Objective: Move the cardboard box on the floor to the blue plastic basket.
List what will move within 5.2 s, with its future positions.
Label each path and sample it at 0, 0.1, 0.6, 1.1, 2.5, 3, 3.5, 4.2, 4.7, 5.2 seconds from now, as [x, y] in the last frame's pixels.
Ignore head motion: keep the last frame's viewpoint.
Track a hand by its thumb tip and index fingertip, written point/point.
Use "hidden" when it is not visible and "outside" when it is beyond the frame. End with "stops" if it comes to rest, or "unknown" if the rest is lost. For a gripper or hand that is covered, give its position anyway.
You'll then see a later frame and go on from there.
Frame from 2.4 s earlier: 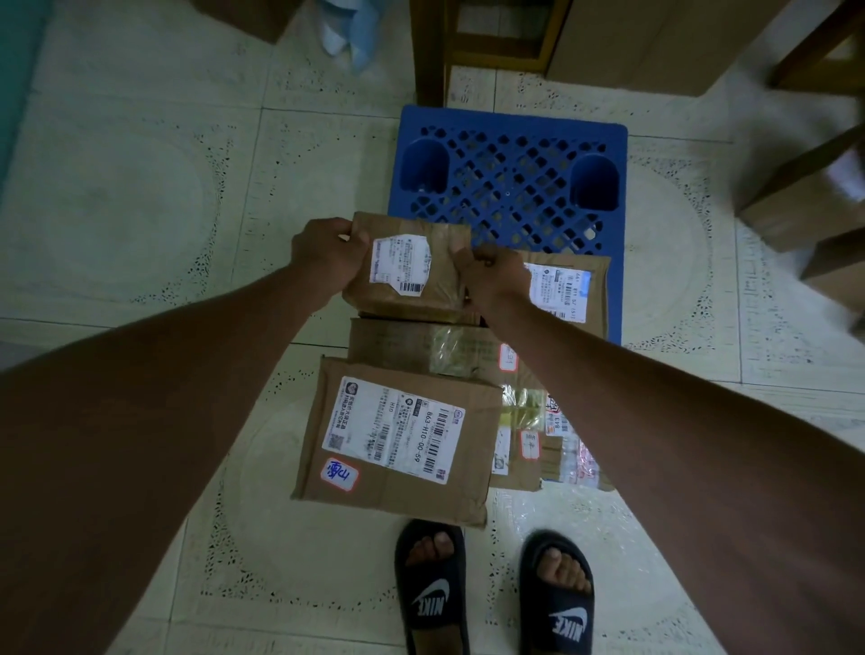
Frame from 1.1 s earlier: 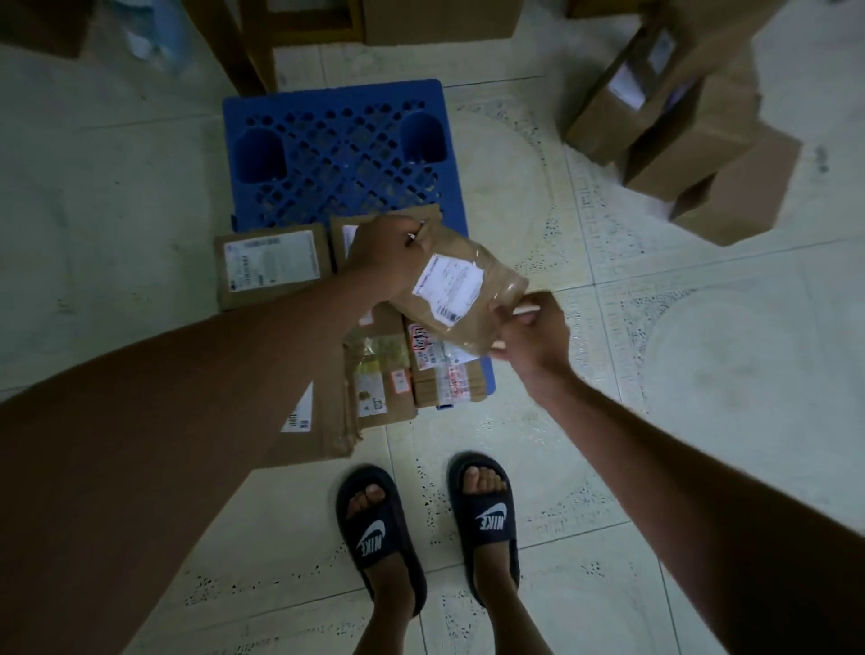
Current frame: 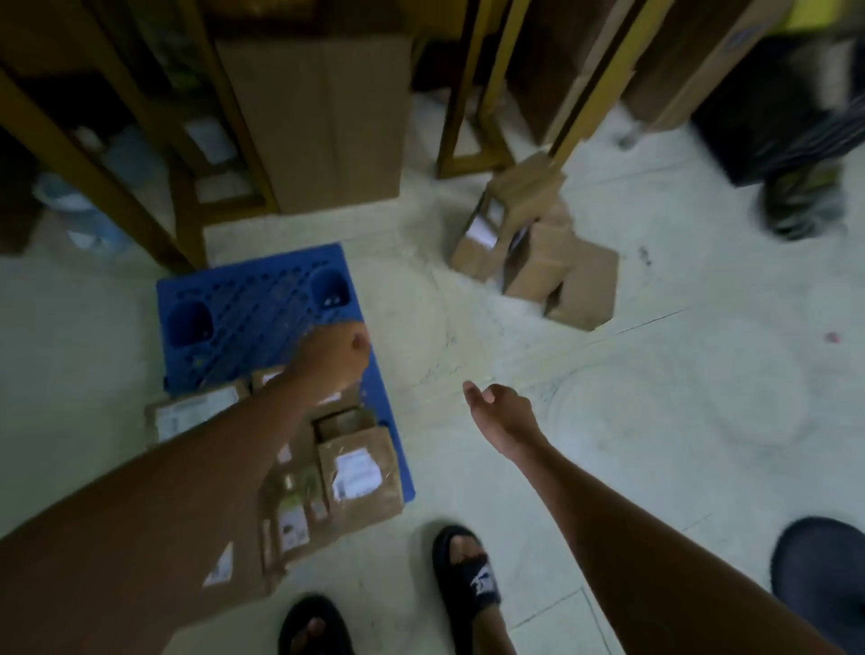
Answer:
long cardboard box with red-stamped label: [539, 261] [539, 261] [539, 261] [531, 262] [257, 311] [169, 416] [167, 414] [153, 392] stops
left hand: [358, 339]/[364, 352] [386, 287]/[397, 302] [524, 243]/[520, 253] [543, 250]/[530, 249] [260, 351]/[256, 349] [110, 413]/[88, 414] [126, 417]/[108, 423] [131, 253]/[149, 271] [325, 18]/[332, 72] [517, 158]/[489, 162]
right hand: [468, 380]/[475, 408] [500, 327]/[503, 348] [587, 258]/[593, 266] [564, 251]/[561, 255] [286, 333]/[298, 321] [191, 398]/[201, 379] [213, 394]/[216, 375] [299, 227]/[337, 245] [480, 34]/[476, 93] [565, 174]/[559, 190]

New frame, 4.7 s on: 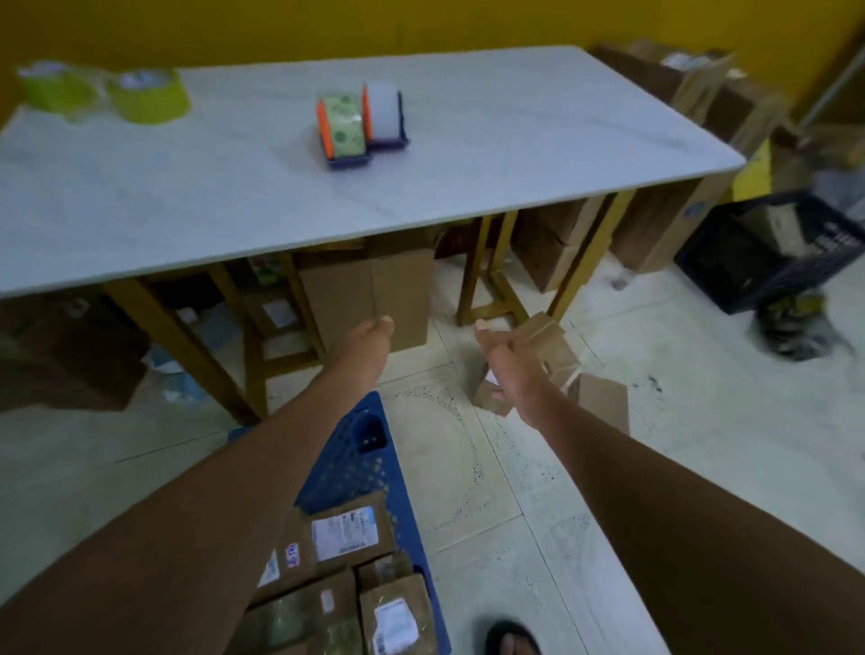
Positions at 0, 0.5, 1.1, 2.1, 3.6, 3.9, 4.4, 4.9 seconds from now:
cardboard box with handwriting and yellow-cornered label: [538, 342] [538, 342] [529, 341] [370, 404] [345, 530] stops
left hand: [386, 313]/[387, 327] [517, 342]/[497, 341] [515, 336]/[504, 351] [331, 396]/[320, 409] [304, 505]/[292, 496] [316, 416]/[299, 406] [536, 370]/[522, 364] [587, 413]/[569, 410]
right hand: [477, 319]/[479, 334] [557, 350]/[555, 357] [546, 332]/[554, 326] [398, 385]/[410, 388] [398, 487]/[417, 486] [455, 402]/[469, 410] [581, 384]/[586, 395] [624, 421]/[640, 427]

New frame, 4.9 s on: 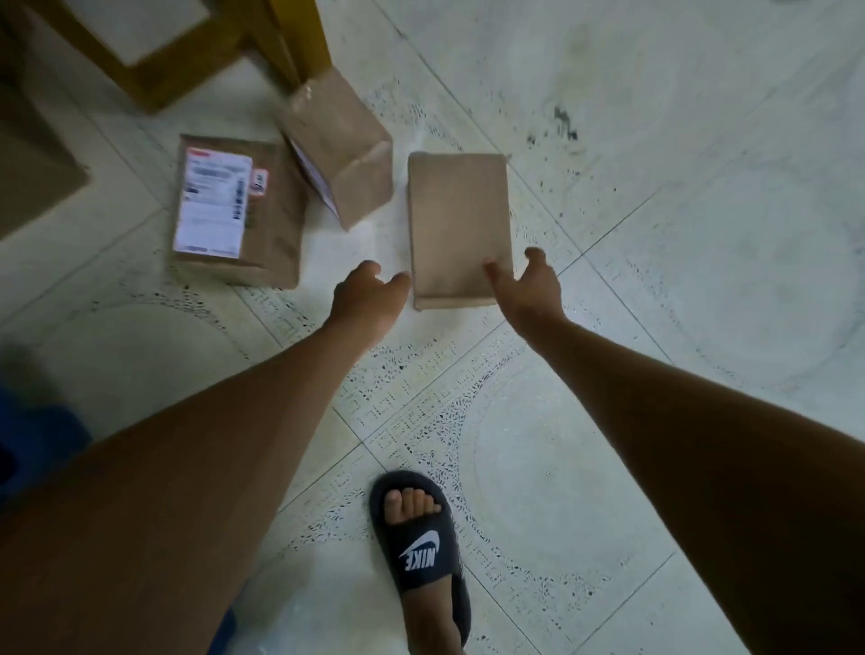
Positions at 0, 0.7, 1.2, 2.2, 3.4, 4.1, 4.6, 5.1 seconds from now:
plain flat cardboard box: [459, 227] [389, 167] hidden outside outside hidden hidden outside
left hand: [405, 269]/[378, 262] [341, 234]/[312, 271] unknown
right hand: [487, 259]/[526, 253] [448, 176]/[501, 231] unknown

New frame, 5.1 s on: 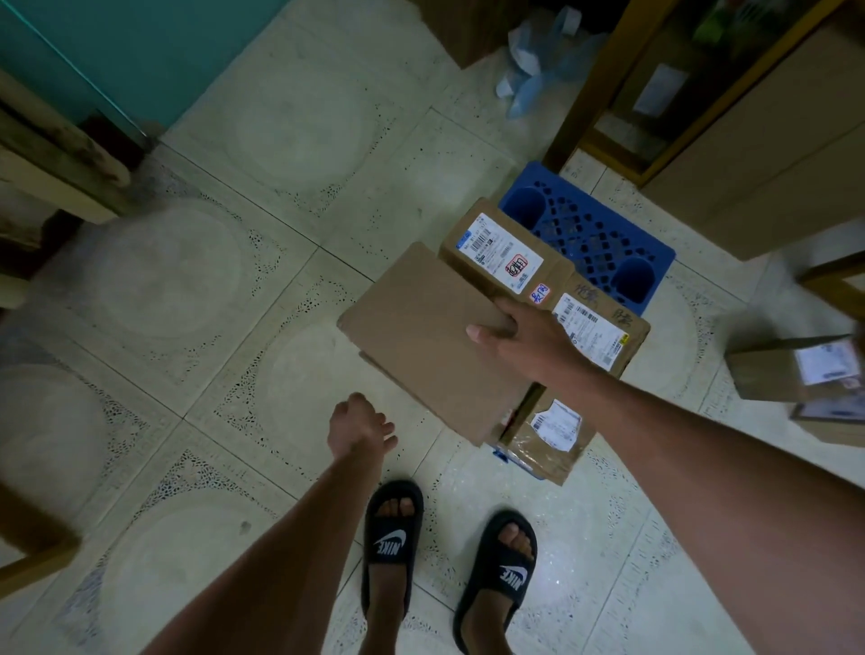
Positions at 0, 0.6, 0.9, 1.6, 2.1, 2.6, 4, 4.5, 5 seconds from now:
plain flat cardboard box: [435, 342] [586, 398] [546, 408] [504, 379] [504, 377] [518, 381] stops
cardboard box with large label and blue-marked sticker: hidden [432, 337] [424, 318] [432, 321] [437, 322] [450, 312] stops
square cardboard box with printed Chinese characters: [793, 369] [793, 369] [793, 369] [793, 369] [793, 369] [793, 369] [847, 353] outside [568, 220]
left hand: [360, 407]/[374, 409] [418, 355]/[401, 348] [402, 295]/[392, 292] [409, 297]/[408, 281] [424, 293]/[401, 259] [683, 295]/[665, 283] [859, 351]/[812, 346] [850, 64]/[785, 91] [517, 151]/[510, 188]
right hand: [469, 327]/[479, 308] [617, 417]/[616, 422] [566, 426]/[571, 435] [517, 399]/[530, 407] [546, 388]/[555, 402] [820, 351]/[792, 367] outside outside [633, 231]/[629, 228]

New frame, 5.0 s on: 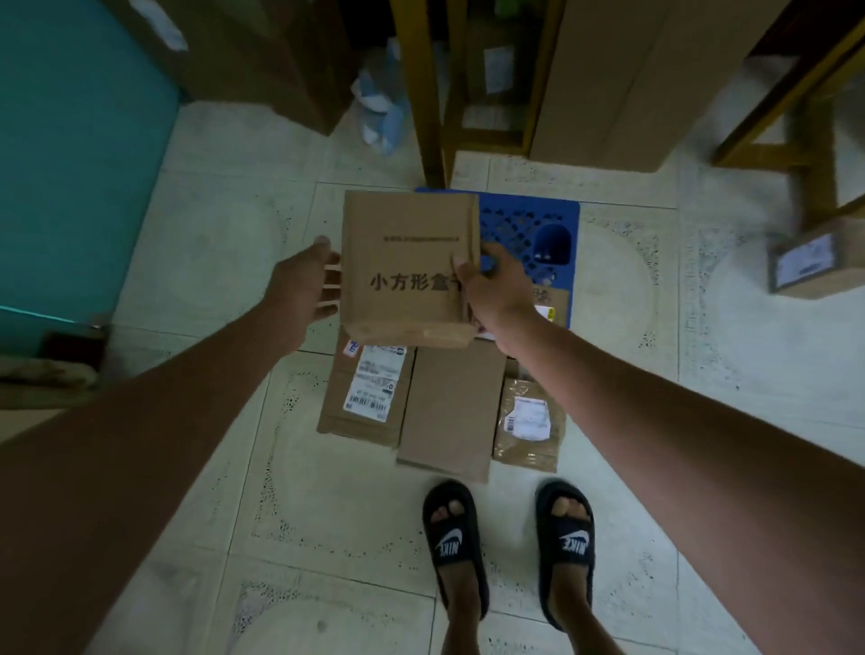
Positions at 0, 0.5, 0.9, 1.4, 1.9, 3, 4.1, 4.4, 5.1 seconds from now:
square cardboard box with printed Chinese characters: [409, 266] [350, 352] [358, 389] [353, 392] [347, 381] stops
small oblong box with label and blue scribble: [819, 259] [819, 259] [819, 259] [819, 259] [819, 259] [827, 236] [555, 299] [493, 347] [456, 403]
left hand: [332, 240]/[350, 265] [313, 316]/[300, 331] [335, 360]/[313, 363] [318, 338]/[292, 326] [539, 232]/[517, 217] outside/[845, 251] [555, 336]/[559, 294] [475, 404]/[489, 374] [435, 486]/[457, 443]
right hand: [460, 254]/[465, 246] [382, 363]/[399, 353] [381, 399]/[401, 389] [406, 372]/[428, 379] [725, 281]/[721, 302] outside [663, 280]/[597, 327] [523, 370]/[512, 399] [484, 471]/[477, 459]

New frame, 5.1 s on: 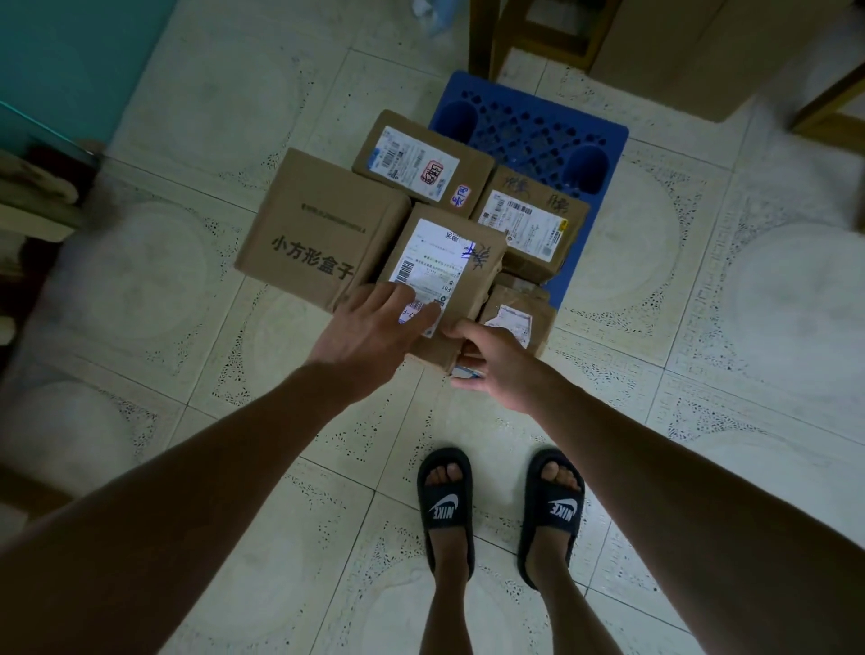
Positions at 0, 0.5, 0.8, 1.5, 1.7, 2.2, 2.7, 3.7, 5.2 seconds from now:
left hand: [392, 349]/[426, 308] [385, 366]/[412, 317] [327, 344]/[344, 306] [189, 357]/[192, 334] [206, 383]/[211, 371] [322, 362]/[334, 357] [340, 325]/[372, 307] [296, 283]/[305, 275] [310, 275]/[320, 284]
right hand: [447, 345]/[443, 337] [449, 297]/[453, 323] [481, 239]/[513, 240] [290, 284]/[309, 252] [268, 282]/[276, 244] [198, 246]/[243, 250] [222, 243]/[265, 244] [248, 237]/[246, 210] [347, 339]/[362, 325]

